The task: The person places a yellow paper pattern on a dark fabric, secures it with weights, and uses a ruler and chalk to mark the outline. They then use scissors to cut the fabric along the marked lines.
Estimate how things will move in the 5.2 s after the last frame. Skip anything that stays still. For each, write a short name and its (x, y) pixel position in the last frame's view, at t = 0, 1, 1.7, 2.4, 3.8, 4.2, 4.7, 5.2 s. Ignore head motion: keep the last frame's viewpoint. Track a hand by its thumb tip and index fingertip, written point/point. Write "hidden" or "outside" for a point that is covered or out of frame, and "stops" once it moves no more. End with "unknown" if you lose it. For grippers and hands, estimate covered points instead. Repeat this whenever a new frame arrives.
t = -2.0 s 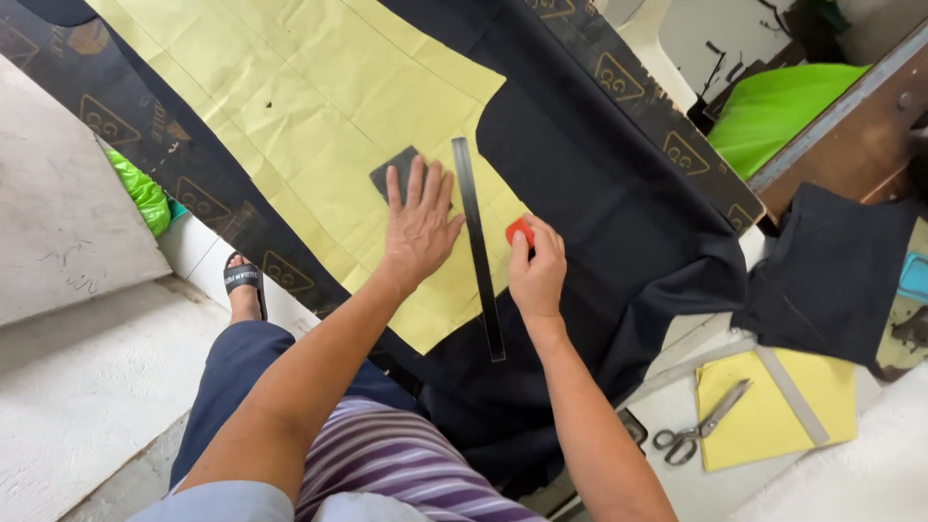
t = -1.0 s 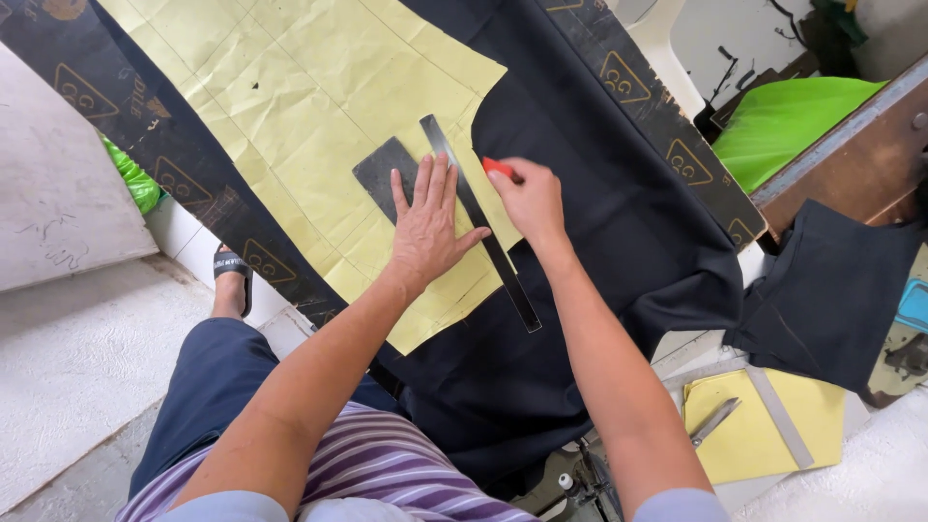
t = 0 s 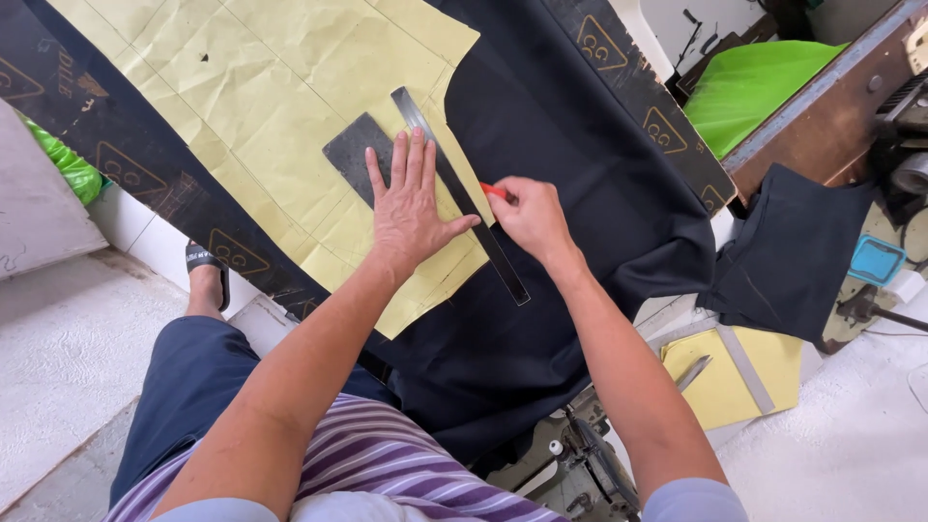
red tailor's chalk: (494, 191) (483, 166) (458, 123) (455, 116) (459, 92) (465, 74) (479, 56) (520, 2)
dark metal ruler: (461, 197) (461, 197) (402, 86) (395, 8) outside outside stops
left hand: (483, 219)/(431, 144) (482, 218)/(431, 142) (433, 130)/(395, 46) (432, 130)/(412, 39) (433, 103)/(473, 23) (429, 101)/(476, 24) (424, 97)/(478, 26) (420, 95)/(475, 27)
right hand: (490, 200)/(487, 199) (481, 178)/(483, 180) (456, 134)/(456, 135) (450, 124)/(450, 127) (450, 85)/(453, 114) (464, 70)/(448, 80) (480, 51)/(468, 75) outside

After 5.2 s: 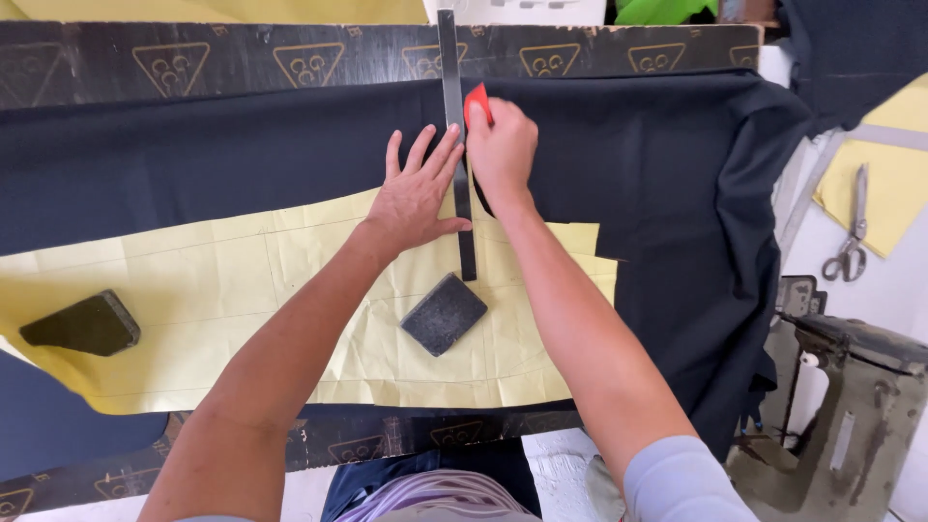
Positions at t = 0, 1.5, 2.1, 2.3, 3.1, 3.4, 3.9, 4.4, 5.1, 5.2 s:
red tailor's chalk: (477, 104) outside outside stops
dark metal ruler: (457, 145) hidden (725, 456) (741, 453) hidden hidden (783, 427) stops
yellow paper trouser pattern: (268, 304) (268, 304) (268, 304) (268, 304) (345, 311) (339, 307) (340, 293) stops
left hand: (471, 230)/(460, 149) (503, 203)/(511, 195) (699, 452)/(694, 435) (688, 443)/(701, 425) (235, 405)/(204, 387) (86, 378)/(34, 366) unknown
right hand: (475, 104)/(476, 110) outside (671, 493)/(682, 484) (687, 469)/(713, 463) (544, 369)/(568, 335) (539, 349)/(572, 318) (538, 343)/(571, 312) (793, 237)/(817, 231) (840, 255)/(843, 252) (835, 254)/(839, 252)

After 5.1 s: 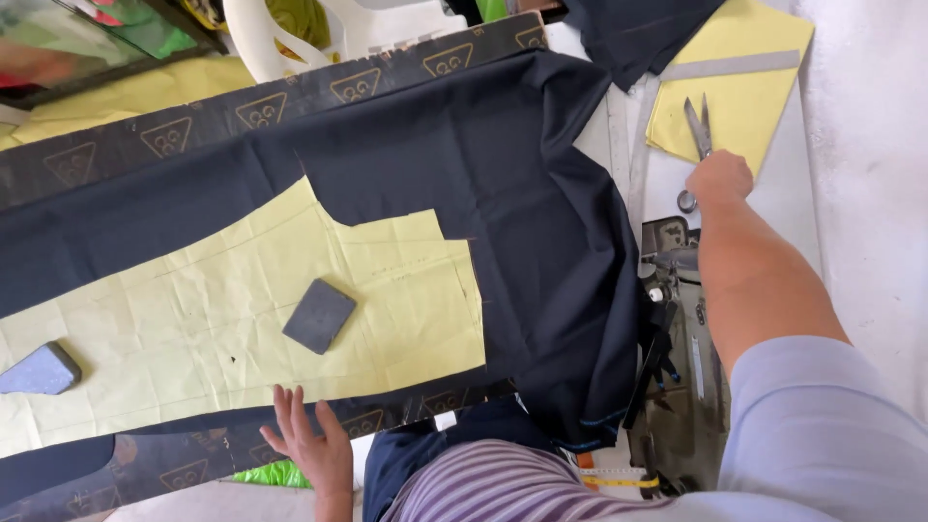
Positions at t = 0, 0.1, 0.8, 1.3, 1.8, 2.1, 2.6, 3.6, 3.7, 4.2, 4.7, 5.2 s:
metal tailor's scissors: (703, 149) (704, 149) (694, 168) (481, 459) (487, 438) (483, 428) (483, 424) (479, 390) (478, 382) (479, 372) (481, 368) (488, 354)
left hand: (319, 404)/(304, 388) (324, 404)/(310, 385) (395, 361)/(393, 338) (477, 358)/(474, 313) (476, 359)/(475, 312) (476, 359)/(475, 311) (475, 356)/(474, 310) (473, 351)/(469, 306) (473, 351)/(469, 305) (473, 349)/(469, 304) (473, 348)/(469, 304) (469, 303)/(467, 278)
right hand: (702, 188)/(708, 185) (696, 188)/(703, 186) (672, 182)/(680, 189) (469, 483)/(480, 481) (470, 461)/(474, 450) (460, 451)/(469, 442) (461, 442)/(472, 442) (457, 406)/(470, 412) (454, 401)/(468, 405) (456, 389)/(468, 396) (456, 388)/(469, 396) (478, 374)/(482, 390)

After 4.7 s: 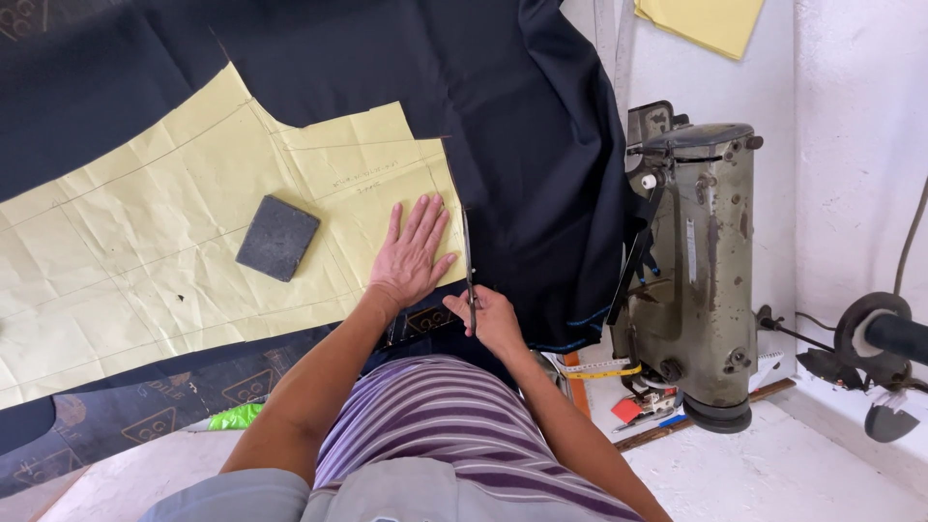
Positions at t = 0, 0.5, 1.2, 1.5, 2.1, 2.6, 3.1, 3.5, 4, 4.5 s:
metal tailor's scissors: (470, 276) (480, 258) (475, 241) (469, 222) (463, 198) (461, 190) (456, 183) (453, 162) (453, 152) (470, 129)
left hand: (458, 256)/(449, 209) (449, 208)/(445, 180) (437, 186)/(441, 172) (435, 179)/(440, 154) (432, 179)/(439, 154) (405, 140)/(410, 107) (373, 223)/(364, 211) (413, 189)/(381, 171) stops
right hand: (443, 300)/(456, 308) (468, 281)/(473, 298) (456, 275)/(472, 278) (446, 252)/(464, 256) (441, 229)/(461, 239) (441, 219)/(460, 231) (443, 202)/(463, 228) (435, 186)/(450, 203) (435, 180)/(450, 194) (471, 168)/(480, 164)

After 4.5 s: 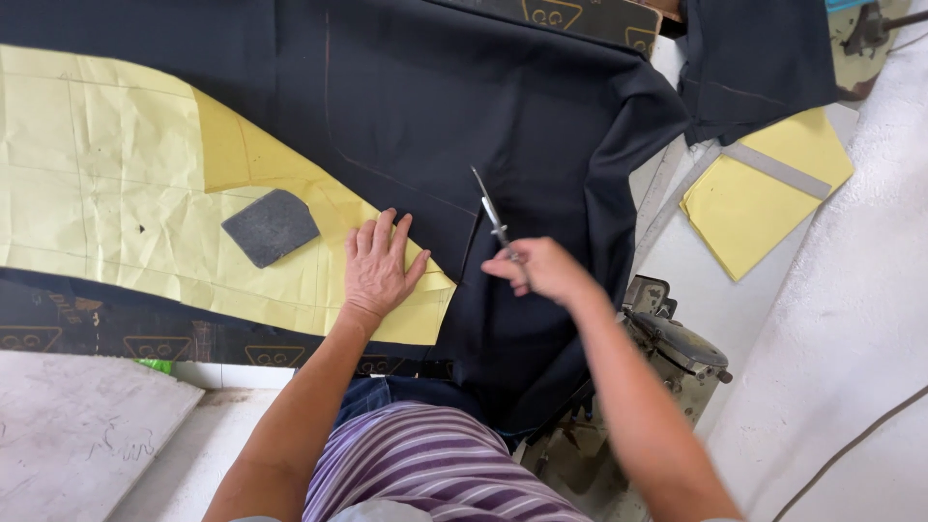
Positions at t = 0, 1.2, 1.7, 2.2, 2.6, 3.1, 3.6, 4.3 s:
metal tailor's scissors: (499, 229) (522, 206) (486, 191) (459, 182) (431, 172) (406, 166) (382, 167) (348, 172)
yellow paper trouser pattern: (167, 191) (167, 191) (167, 191) (152, 189) (135, 177) (82, 163) stops
left hand: (427, 248)/(406, 214) (433, 247)/(409, 210) (432, 248)/(406, 209) (350, 167)/(349, 170) (316, 145)/(308, 99) (310, 140)/(311, 90) stops
right hand: (482, 264)/(491, 260) (537, 246)/(547, 223) (504, 240)/(518, 223) (476, 229)/(493, 213) (446, 216)/(465, 202) (415, 213)/(433, 199) (380, 217)/(399, 207) (330, 200)/(350, 221)

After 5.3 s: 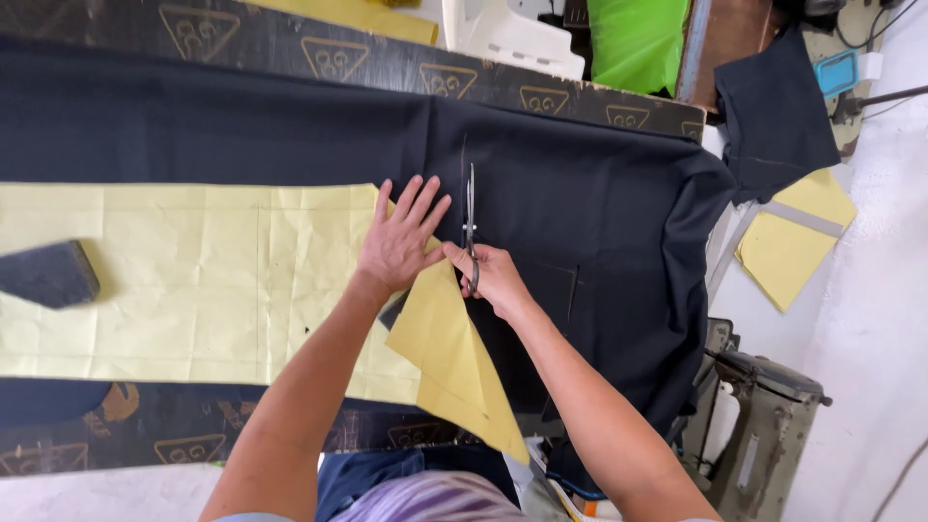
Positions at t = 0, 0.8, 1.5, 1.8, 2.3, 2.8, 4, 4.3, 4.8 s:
metal tailor's scissors: (470, 229) (473, 172) (581, 190) (655, 171) (549, 205) (509, 152) (478, 165) (476, 167) (450, 168)
large dark navy fabric: (609, 239) (609, 239) (626, 269) (649, 280) (632, 213) stops
left hand: (453, 244)/(449, 199) (454, 247)/(450, 200) (373, 260)/(364, 233) (443, 249)/(428, 216) (463, 235)/(456, 203) (463, 233)/(455, 199) (464, 233)/(453, 195) (463, 231)/(446, 199) (317, 207)/(264, 188)
right hand: (445, 240)/(455, 265) (447, 178)/(453, 208) (560, 227)/(594, 201) (621, 201)/(658, 187) (560, 242)/(567, 230) (542, 176)/(529, 162) (508, 197)/(511, 170) (503, 197)/(505, 173) (477, 203)/(485, 180)

